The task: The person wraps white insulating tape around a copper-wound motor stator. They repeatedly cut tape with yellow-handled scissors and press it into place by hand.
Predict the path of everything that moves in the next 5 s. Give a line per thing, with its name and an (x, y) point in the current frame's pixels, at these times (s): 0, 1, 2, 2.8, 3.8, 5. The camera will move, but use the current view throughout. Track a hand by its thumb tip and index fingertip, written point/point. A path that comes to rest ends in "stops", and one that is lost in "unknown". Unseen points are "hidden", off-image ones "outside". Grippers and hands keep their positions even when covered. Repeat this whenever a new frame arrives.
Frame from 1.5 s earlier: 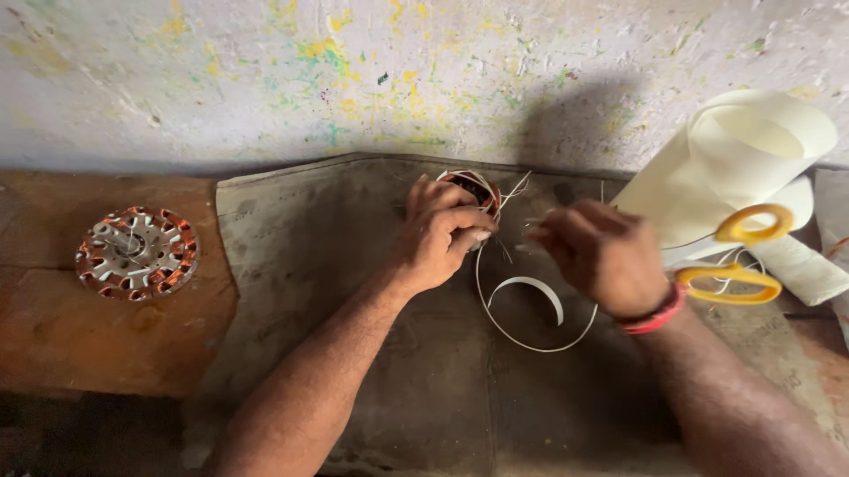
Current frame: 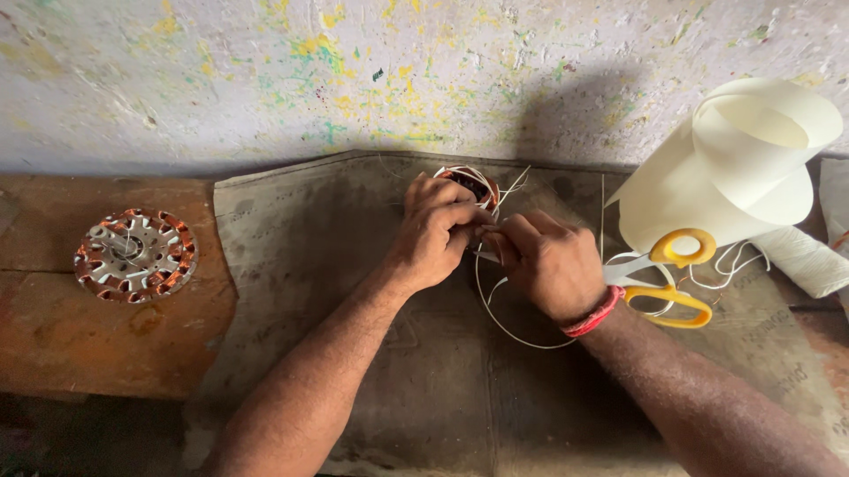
yellow-handled scissors: (621, 273) (630, 262) (631, 265) (696, 280) (659, 296) (659, 296)
right hand: (494, 238)/(507, 238) (494, 245)/(512, 239) (499, 243)/(516, 240) (555, 220)/(571, 216) (509, 217)/(501, 236) (517, 229)/(524, 228)

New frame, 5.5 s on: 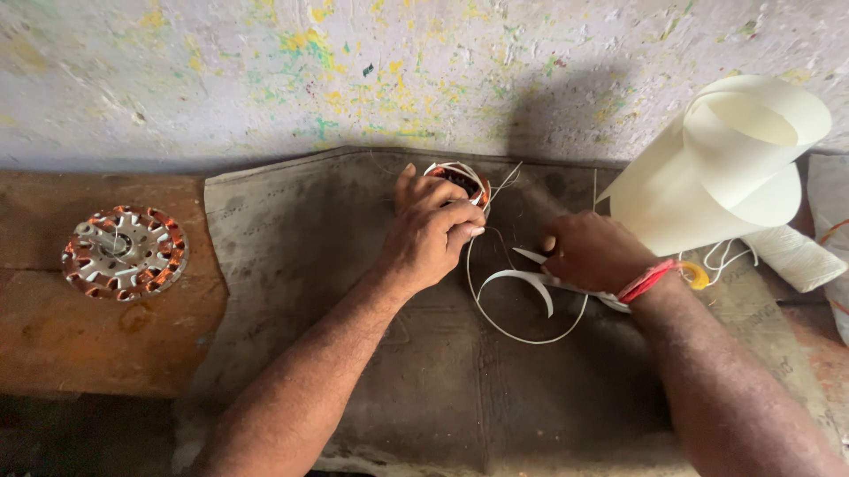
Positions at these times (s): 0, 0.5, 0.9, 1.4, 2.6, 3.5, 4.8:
yellow-handled scissors: (653, 288) (655, 285) (649, 261) (637, 243) (649, 231) (640, 233) (659, 242)
right hand: (552, 268)/(552, 254) (569, 243)/(574, 229) (525, 237)/(530, 219) (508, 240)/(521, 236) (515, 230)/(530, 225) (506, 267)/(525, 258) (522, 231)/(541, 225)

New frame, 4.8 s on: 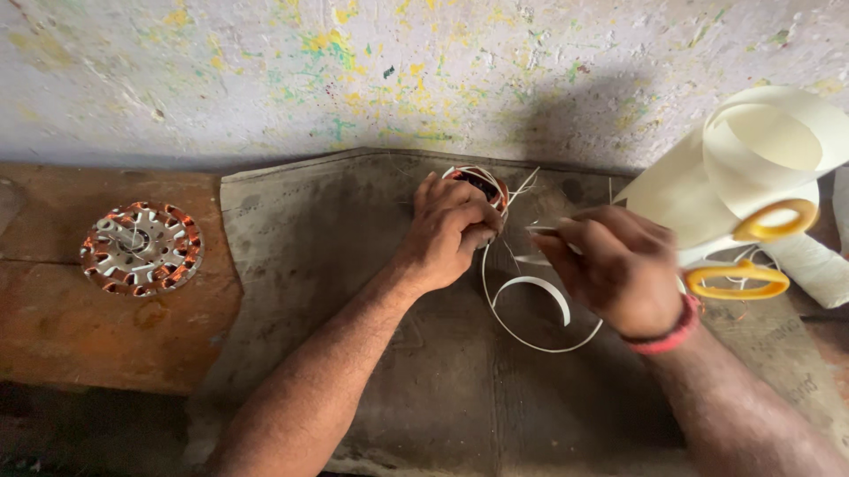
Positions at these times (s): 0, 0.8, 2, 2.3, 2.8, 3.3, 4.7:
yellow-handled scissors: (687, 257) (657, 256) (659, 271) (659, 269) (666, 266) (638, 249) (679, 272)
right hand: (541, 239)/(561, 233) (512, 264)/(532, 254) (518, 264)/(540, 257) (520, 244)/(545, 245) (526, 230)/(551, 232) (514, 247)/(508, 231) (547, 231)/(561, 225)

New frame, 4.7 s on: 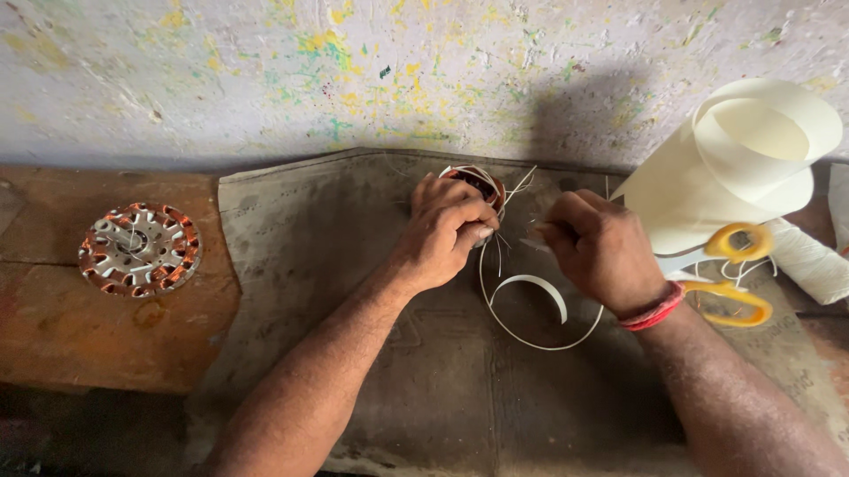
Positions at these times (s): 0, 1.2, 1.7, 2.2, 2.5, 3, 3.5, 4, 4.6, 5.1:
yellow-handled scissors: (674, 269) (666, 268) (633, 267) (688, 263) (652, 266) (640, 249) (698, 284) (667, 291) (674, 297) (674, 297)
left hand: (486, 230)/(490, 226) (485, 232)/(491, 226) (477, 228)/(490, 221) (484, 231)/(489, 227) (483, 231)/(489, 223) (480, 231)/(489, 227) (489, 235)/(490, 226) (488, 238)/(503, 217) (492, 232)/(500, 213) (491, 229)/(507, 185)
right hand: (541, 230)/(555, 224) (528, 232)/(546, 231) (502, 238)/(513, 234) (537, 256)/(562, 257) (512, 240)/(531, 239) (504, 258)/(511, 243) (545, 242)/(564, 234) (537, 236)/(554, 251) (524, 264)/(529, 265) (514, 271)/(521, 265)

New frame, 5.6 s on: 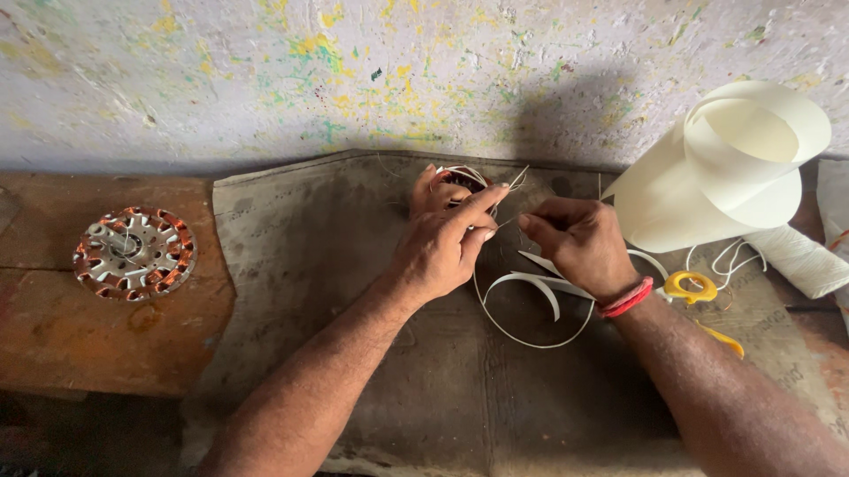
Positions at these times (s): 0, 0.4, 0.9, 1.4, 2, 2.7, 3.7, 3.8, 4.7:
left hand: (487, 231)/(504, 188) (486, 228)/(499, 183) (483, 231)/(508, 185) (481, 228)/(505, 180) (482, 229)/(503, 179) (488, 235)/(498, 177) (486, 231)/(496, 176) (487, 229)/(498, 176) (487, 230)/(489, 172)
right hand: (524, 221)/(526, 226) (524, 233)/(526, 233) (516, 262)/(515, 251) (536, 223)/(537, 201) (518, 236)/(502, 217) (517, 235)/(519, 224) (504, 238)/(514, 241) (503, 225)/(500, 248) (519, 244)/(525, 198)

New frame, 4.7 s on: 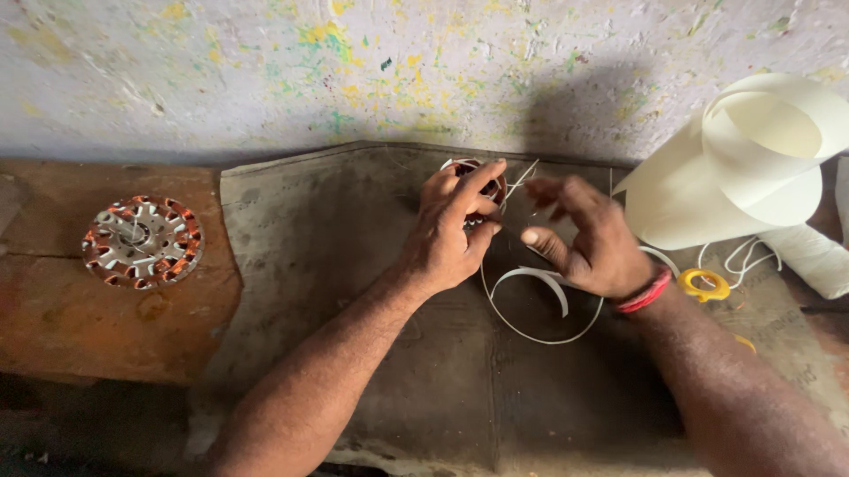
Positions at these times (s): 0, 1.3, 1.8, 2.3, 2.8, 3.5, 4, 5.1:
right hand: (527, 238)/(534, 192) (510, 224)/(513, 243) (518, 246)/(513, 217) (523, 223)/(522, 224) (508, 234)/(524, 232) (527, 234)/(516, 219) (535, 217)/(540, 220) (523, 234)/(513, 216)

